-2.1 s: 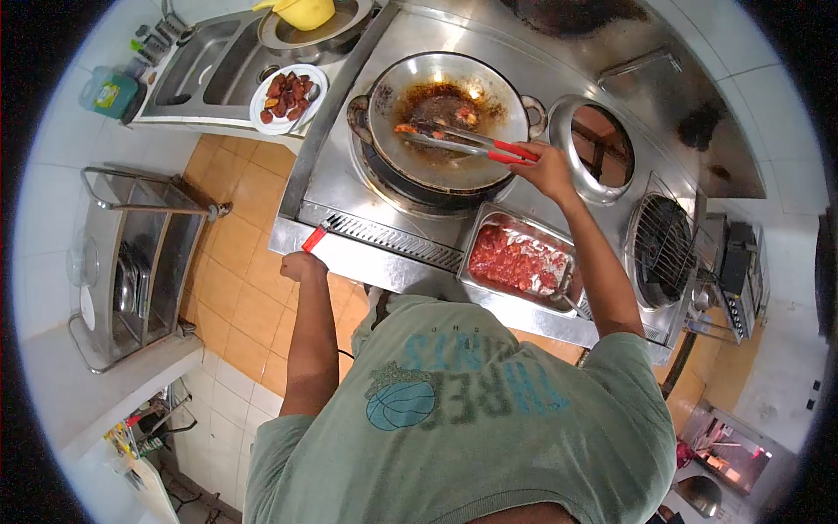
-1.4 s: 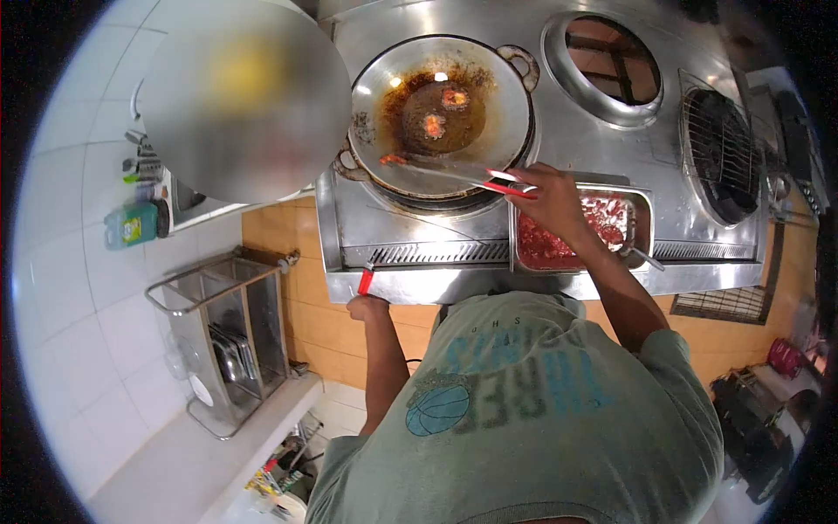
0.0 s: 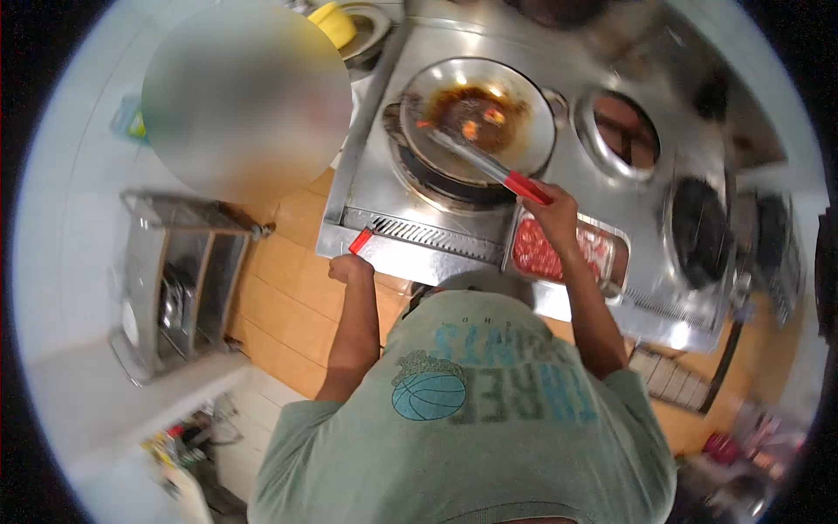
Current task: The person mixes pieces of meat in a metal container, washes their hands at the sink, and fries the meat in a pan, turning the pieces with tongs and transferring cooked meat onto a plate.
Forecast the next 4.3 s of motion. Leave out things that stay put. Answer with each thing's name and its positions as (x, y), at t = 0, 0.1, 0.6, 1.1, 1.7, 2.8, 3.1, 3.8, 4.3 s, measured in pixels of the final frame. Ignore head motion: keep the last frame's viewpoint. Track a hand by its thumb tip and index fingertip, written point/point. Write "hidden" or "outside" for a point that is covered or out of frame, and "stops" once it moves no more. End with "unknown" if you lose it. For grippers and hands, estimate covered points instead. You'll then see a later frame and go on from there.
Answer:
metal tongs with red handles: (484, 162) (460, 137) (312, 94) (298, 98) (539, 118) (548, 140) (543, 146) (536, 171) (520, 181)
browned piece of fried meat: (424, 124) (400, 106) (302, 109) (299, 117) stops
orange piece of fried meat: (494, 117) (494, 117) (494, 117) (494, 117) (494, 117) (488, 128) (486, 131) (476, 157) (454, 167)
left hand: (335, 258)/(342, 252) (333, 265)/(340, 261) (332, 266)/(335, 266) (331, 266)/(333, 265) (352, 266)/(347, 268) (332, 262)/(332, 270) (335, 259)/(332, 264) (349, 267)/(338, 269) (333, 264)/(333, 269)
right hand: (522, 199)/(529, 180) (503, 174)/(513, 153) (333, 90)/(330, 78) (320, 93)/(319, 80) (566, 151)/(578, 129) (582, 168)/(587, 144) (573, 171)/(576, 150) (570, 196)/(571, 177) (554, 210)/(558, 188)

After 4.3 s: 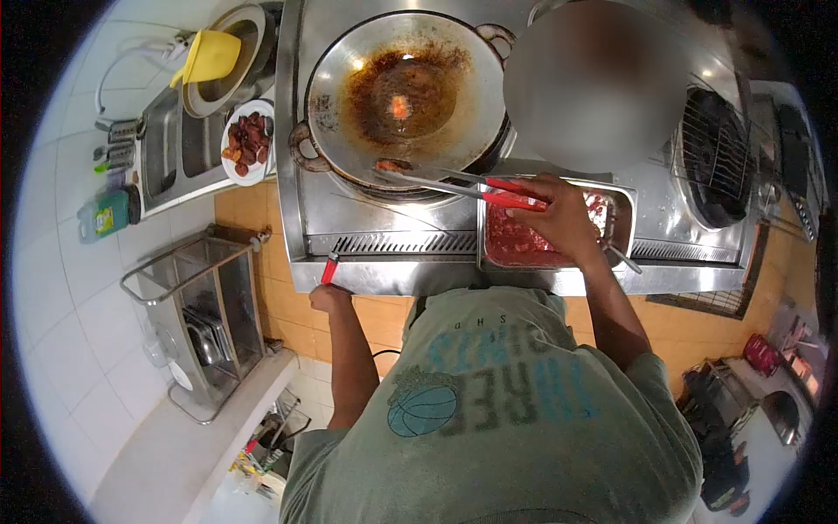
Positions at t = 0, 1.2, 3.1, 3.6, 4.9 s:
metal tongs with red handles: (465, 185) (475, 181) (367, 188) (243, 189) (420, 147)
orange piece of fried meat: (393, 166) (402, 156) (283, 189) (224, 203) (233, 205)
left hand: (321, 281)/(324, 284) (320, 280)/(325, 276) (320, 282)/(326, 274) (307, 329)/(310, 326) (336, 295)/(340, 291)
right hand: (516, 214)/(518, 179) (514, 207)/(513, 176) (431, 228)/(444, 215) (260, 187)/(255, 174) (464, 190)/(484, 193)

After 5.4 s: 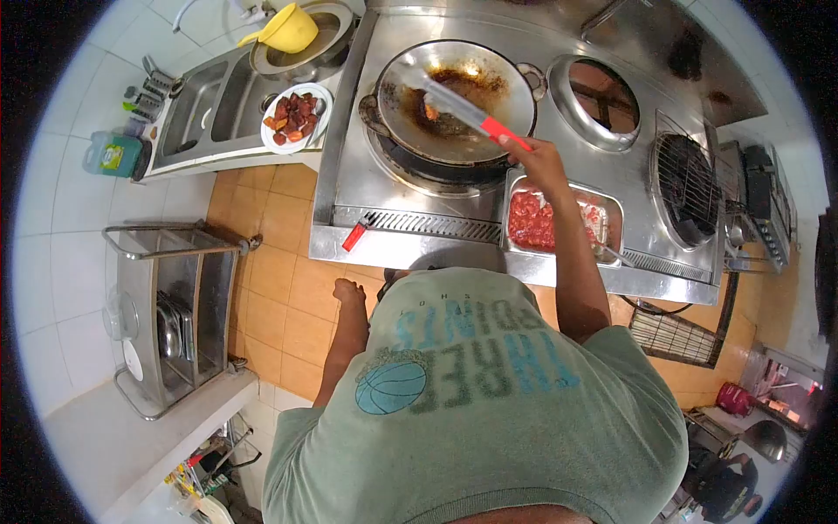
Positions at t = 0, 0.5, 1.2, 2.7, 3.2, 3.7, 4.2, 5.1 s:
metal tongs with red handles: (469, 113) (511, 114) (477, 161) (468, 170) (453, 135) (443, 153) (447, 148) (454, 174)
orange piece of fried meat: (431, 111) (452, 110) stops
left hand: (338, 281)/(341, 278) (330, 268)/(334, 269) (380, 290)/(382, 292) (488, 229)/(458, 207) (462, 191)/(459, 178) (453, 214)/(443, 192) (451, 194)/(444, 181) (469, 225)/(447, 195)
right hand: (502, 140)/(509, 154) (543, 146)/(541, 165) (488, 216)/(505, 202) (534, 273)/(512, 251) (565, 271)/(551, 248) (543, 276)/(533, 258) (547, 277)/(538, 259) (555, 273)/(544, 259)

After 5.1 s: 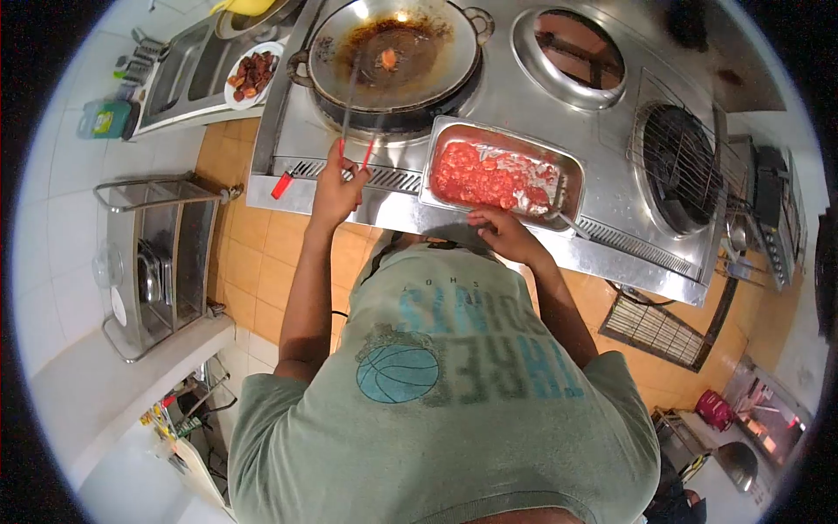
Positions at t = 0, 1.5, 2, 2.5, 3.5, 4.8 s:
metal tongs with red handles: (360, 121) (292, 185) stops
metal spoon: (571, 223) (569, 221) (560, 202) hidden hidden (520, 209)
left hand: (365, 172)/(347, 141) (286, 221)/(254, 196) (303, 176)/(289, 154) (436, 186)/(423, 161) (442, 184)/(425, 163) (466, 215)/(442, 160)
right hand: (481, 233)/(469, 216) (578, 221)/(589, 213) (571, 215)/(573, 208) (583, 219)/(585, 201) (578, 219)/(582, 196) (538, 222)/(532, 213)

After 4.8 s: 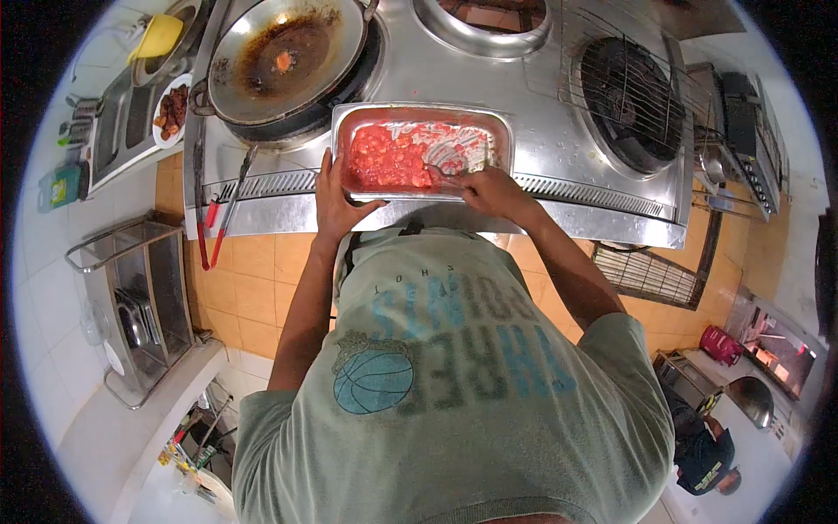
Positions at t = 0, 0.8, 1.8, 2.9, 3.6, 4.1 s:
metal spoon: (448, 181) (429, 169) (343, 30) (308, 28) stops
red marinated piece of raw meat: hidden (395, 168) (311, 33) (283, 39) stops
left hand: (382, 201)/(341, 152) (381, 201)/(339, 152) (306, 201)/(272, 182) (305, 202)/(280, 184) stops
right hand: (463, 192)/(456, 183) (452, 173)/(431, 166) (368, 35)/(359, 29) (336, 34)/(325, 24) (332, 39)/(323, 29) (331, 38)/(318, 29)

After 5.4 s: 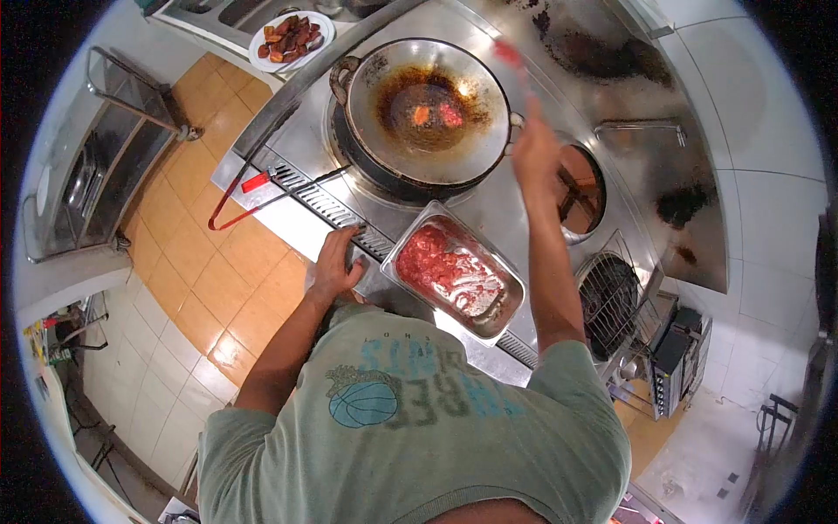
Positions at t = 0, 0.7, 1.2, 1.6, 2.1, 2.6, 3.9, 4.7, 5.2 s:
metal spoon: (519, 69) (475, 116) (473, 119) (471, 117) (467, 123) (474, 125) (488, 314) (478, 290) (457, 271)
left hand: (355, 259)/(355, 228) (355, 261)/(356, 230) (354, 261)/(356, 229) (354, 260)/(355, 229) (354, 260)/(355, 228) (355, 262)/(356, 229) (356, 255)/(360, 229) (370, 249)/(366, 225) (369, 248)/(368, 226)
right hand: (525, 125)/(525, 97) (491, 146)/(489, 124) (490, 148)/(485, 127) (488, 144)/(484, 125) (483, 143)/(477, 127) (487, 134)/(481, 130) (484, 324)/(490, 310) (484, 307)/(483, 287) (462, 291)/(459, 270)

